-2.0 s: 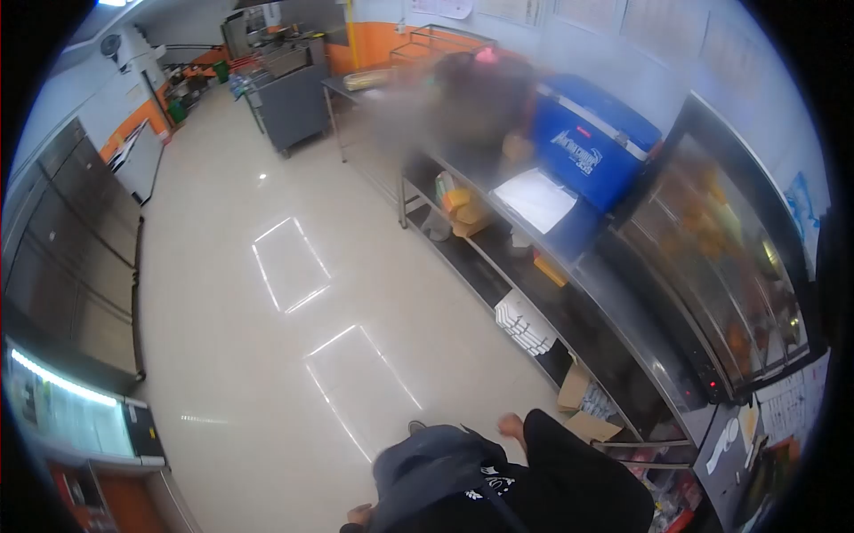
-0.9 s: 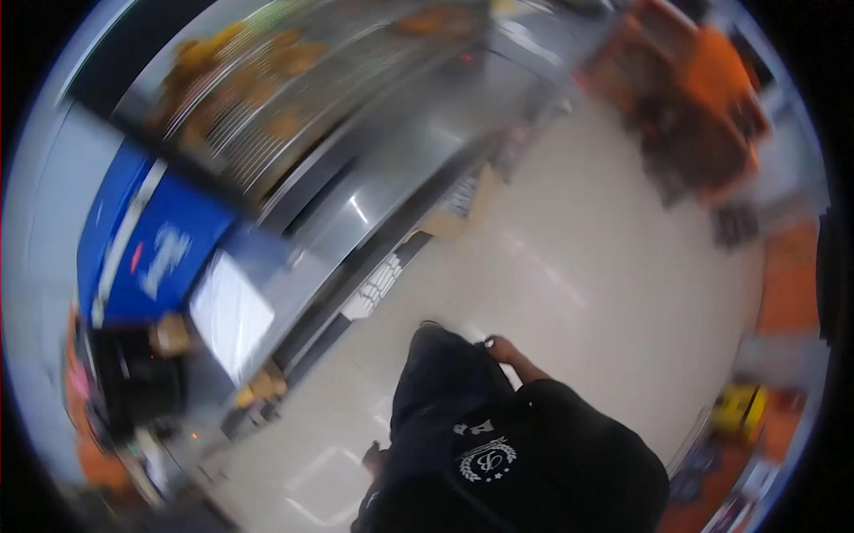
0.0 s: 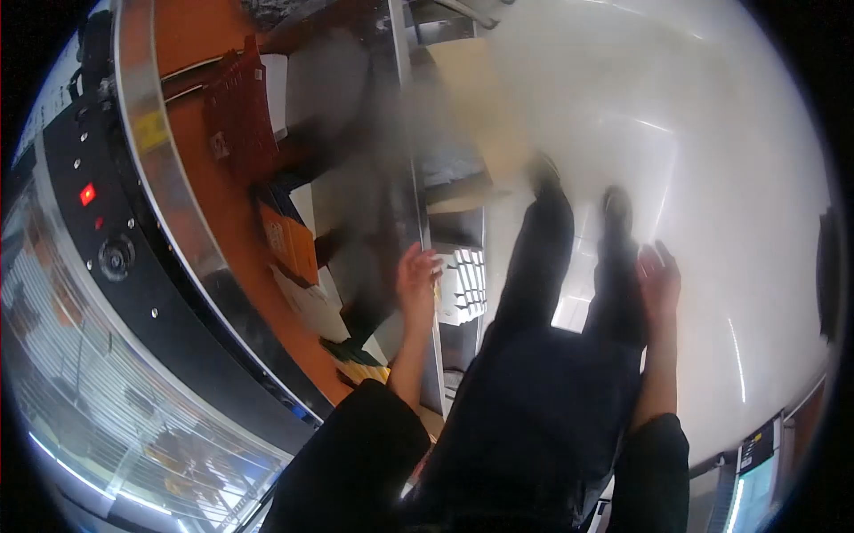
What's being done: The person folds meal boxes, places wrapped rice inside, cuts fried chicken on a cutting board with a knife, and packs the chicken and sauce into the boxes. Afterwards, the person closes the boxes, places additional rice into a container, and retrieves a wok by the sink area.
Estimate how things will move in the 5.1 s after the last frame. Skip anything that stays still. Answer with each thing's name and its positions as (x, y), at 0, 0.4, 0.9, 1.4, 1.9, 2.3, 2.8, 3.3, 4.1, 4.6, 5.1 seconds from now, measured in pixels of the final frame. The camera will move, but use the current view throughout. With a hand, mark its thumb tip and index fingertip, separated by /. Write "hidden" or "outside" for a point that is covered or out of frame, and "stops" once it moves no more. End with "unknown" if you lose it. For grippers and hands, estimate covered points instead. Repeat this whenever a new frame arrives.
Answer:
orange and blue meal box: (290, 240) (290, 240) (295, 238) (302, 241) (310, 247) (310, 247) (312, 257) (371, 273) hidden hidden hidden
orange and blue meal box: hidden hidden (296, 240) (303, 244) (311, 251) (314, 251) (313, 260) (387, 277) hidden hidden hidden
left hand: (421, 256)/(417, 244) (309, 270)/(314, 259) (328, 277)/(334, 289) (323, 249)/(305, 254) (347, 260)/(325, 249) (350, 260)/(321, 250) (321, 270)/(313, 257) (304, 255)/(290, 246) unknown
right hand: (667, 250)/(656, 239) (397, 235)/(395, 227) (317, 229)/(321, 227) (327, 238)/(331, 233) (339, 252)/(345, 248) (341, 254)/(341, 246) (332, 271)/(325, 256) (399, 293)/(400, 287) unknown

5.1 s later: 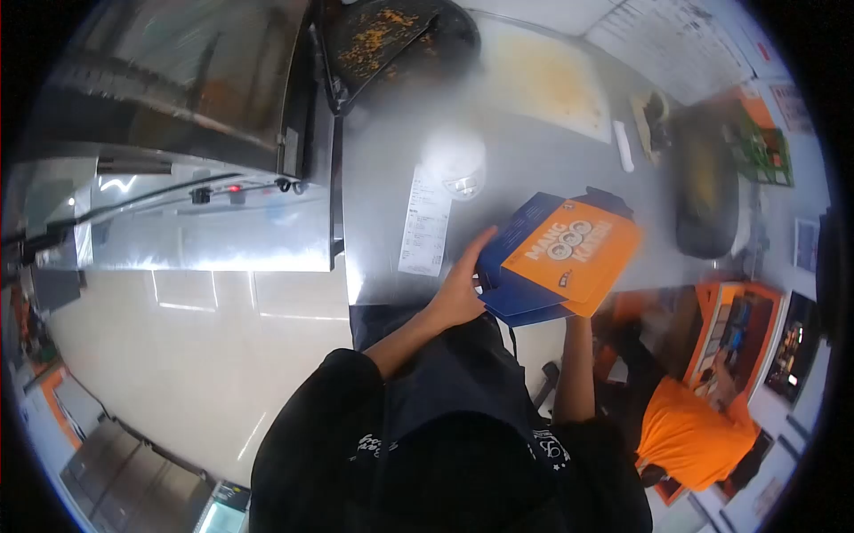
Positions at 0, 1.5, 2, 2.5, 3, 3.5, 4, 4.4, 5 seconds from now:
orange and blue meal box: (558, 253) (569, 231) (557, 225) (528, 200) (524, 164) (530, 159) stops
orange and blue meal box: (560, 260) (577, 250) (605, 242) (601, 242) (591, 198) (589, 181) stops
left hand: (508, 298)/(491, 229) (520, 275)/(509, 217) (501, 266)/(504, 212) (507, 234)/(486, 208) (509, 203)/(489, 197) (511, 229)/(486, 208) (426, 292)/(421, 295) (317, 383)/(322, 384) (283, 413)/(282, 410)
right hand: (579, 262)/(582, 252) (610, 223)/(605, 212) (631, 209)/(621, 198) (628, 213)/(617, 204) (617, 181)/(612, 176) (603, 236)/(617, 222) (596, 255)/(595, 258) (392, 325)/(406, 333) (183, 332)/(183, 320)

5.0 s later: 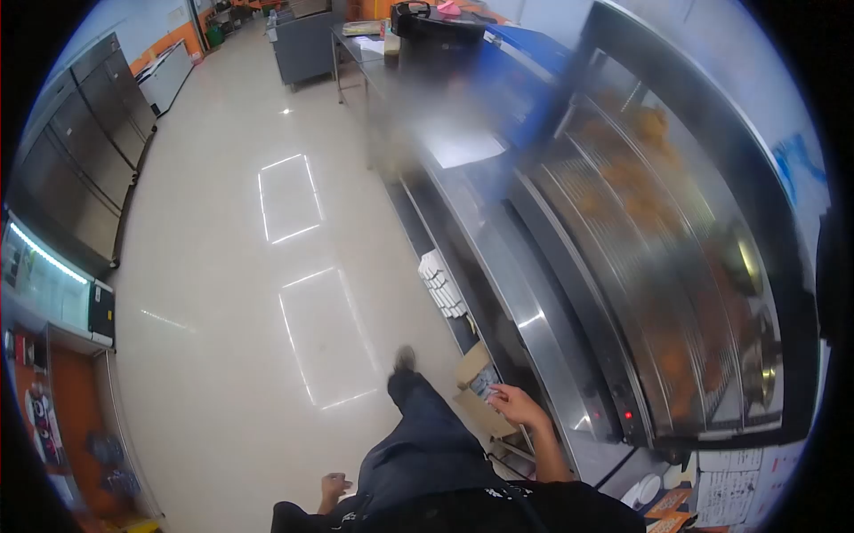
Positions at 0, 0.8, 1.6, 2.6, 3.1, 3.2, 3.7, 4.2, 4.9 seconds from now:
blue cooler lid: (531, 51) (532, 35) (547, 9) hidden hidden hidden (584, 43) (568, 36) (559, 48)
white wrapped rice ball: hidden hidden (548, 123) (548, 123) (545, 109) (545, 106) (541, 92) (510, 65) (444, 219)
white wrapped rice ball: hidden hidden hidden hidden hidden hidden (540, 94) (514, 72) (429, 228)
left hand: (350, 481)/(348, 476) (439, 41)/(443, 44) (525, 7)/outside unknown
right hand: (490, 401)/(490, 388) (556, 75)/(572, 68) (579, 55)/(584, 52) unknown

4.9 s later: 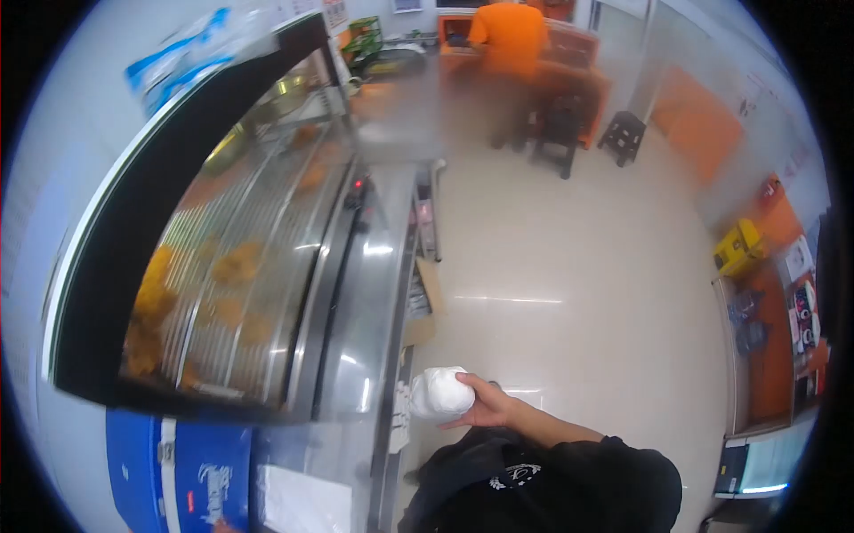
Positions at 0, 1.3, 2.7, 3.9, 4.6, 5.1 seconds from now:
white wrapped rice ball: (430, 396) (437, 106) (379, 127) hidden hidden hidden
white wrapped rice ball: (451, 393) (464, 104) (387, 104) hidden hidden hidden
left hand: (223, 517)/(209, 512) (431, 105)/(427, 107) (380, 121)/(383, 135) outside outside (370, 40)/(354, 49)
right hand: (457, 375)/(435, 378) (467, 97)/(459, 105) (389, 103)/(382, 105) (407, 62)/(403, 62) (383, 37)/(378, 35) (386, 28)/(372, 37)

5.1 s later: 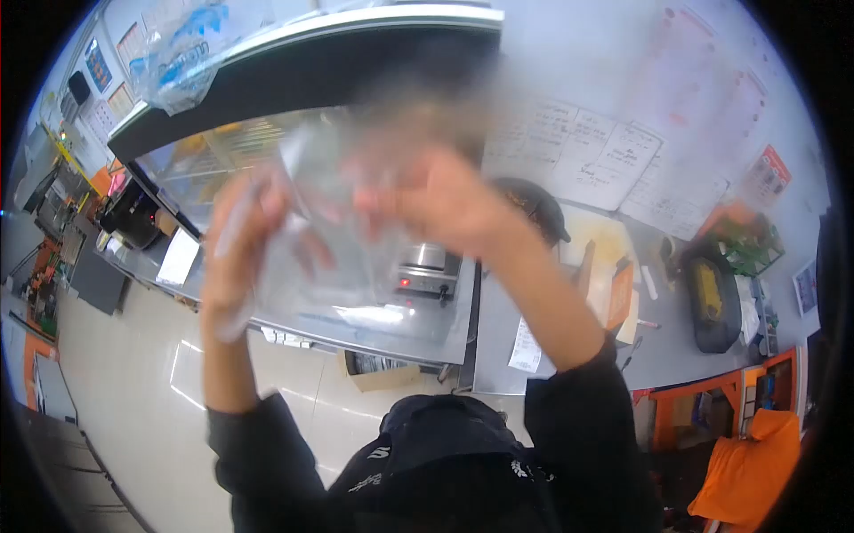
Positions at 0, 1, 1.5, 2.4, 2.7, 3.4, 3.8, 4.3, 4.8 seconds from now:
left hand: (274, 195)/(289, 176) (354, 343)/(353, 335) (368, 394)/(370, 386) (140, 376)/(148, 359) (123, 337)/(129, 329) (112, 238)/(126, 226) (125, 230)/(136, 218) (139, 227)/(148, 216) (143, 231)/(159, 225)
right hand: (360, 210)/(346, 189) (407, 329)/(413, 330) (374, 400)/(380, 398) (155, 389)/(159, 386) (139, 350)/(143, 349) (125, 263)/(129, 263) (145, 234)/(150, 237) (138, 252)/(141, 245) (144, 256)/(146, 254)

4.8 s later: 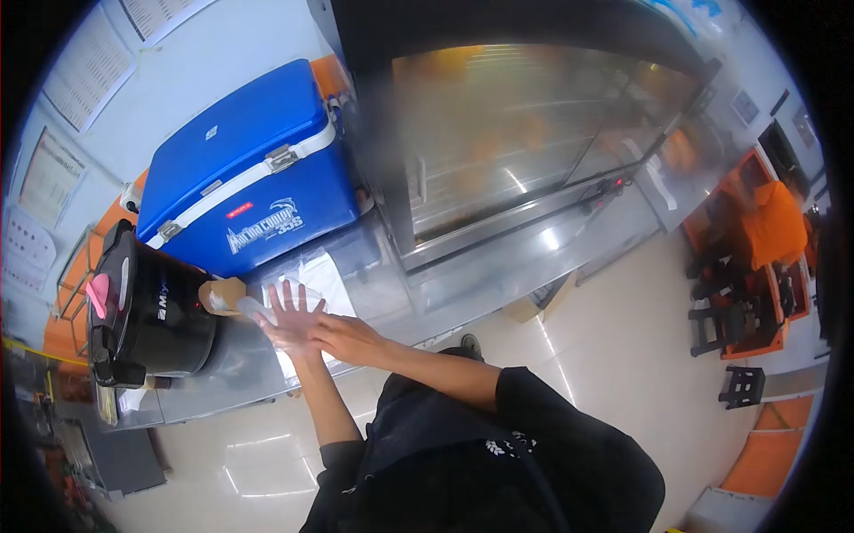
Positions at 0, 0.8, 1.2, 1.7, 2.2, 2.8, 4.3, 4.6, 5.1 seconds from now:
sliding glass warmer door: (494, 147) (494, 147) (494, 147) (494, 147) (494, 147) (481, 134) (588, 127) (583, 124) (538, 132)
fried chicken cutlet: hidden hidden hidden hidden hidden hidden (382, 87) (402, 112) (450, 182)
left hand: (253, 313)/(273, 284) (228, 348)/(250, 329) (197, 382)/(194, 345) (190, 321)/(205, 275) (201, 294)/(232, 235) (239, 277)/(233, 229) (445, 61)/(420, 54) (467, 45)/(438, 40) (448, 162)/(444, 154)
right hand: (319, 345)/(316, 338) (262, 386)/(263, 383) (260, 395)/(259, 393) (275, 374)/(274, 369) (301, 380)/(301, 373) (414, 189)/(423, 176) (557, 137)/(559, 141) (556, 138)/(558, 138) (501, 156)/(507, 159)

